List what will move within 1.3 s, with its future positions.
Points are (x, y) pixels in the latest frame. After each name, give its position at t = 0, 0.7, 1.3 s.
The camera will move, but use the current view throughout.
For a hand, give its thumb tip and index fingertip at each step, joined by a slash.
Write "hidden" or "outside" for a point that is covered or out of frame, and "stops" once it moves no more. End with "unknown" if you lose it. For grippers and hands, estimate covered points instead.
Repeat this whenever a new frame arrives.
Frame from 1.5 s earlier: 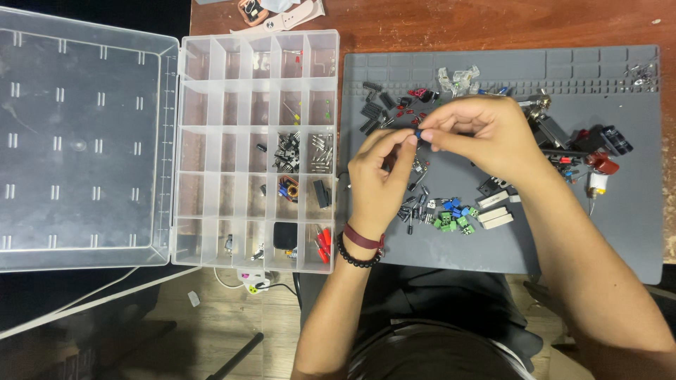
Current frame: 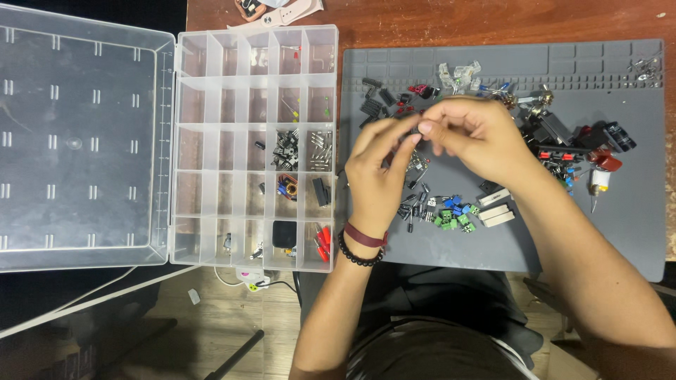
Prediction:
left hand: (413, 134)/(414, 115) (399, 131)/(410, 122) (420, 138)/(419, 116)
right hand: (423, 127)/(419, 134) (415, 133)/(410, 120) (421, 124)/(421, 128)

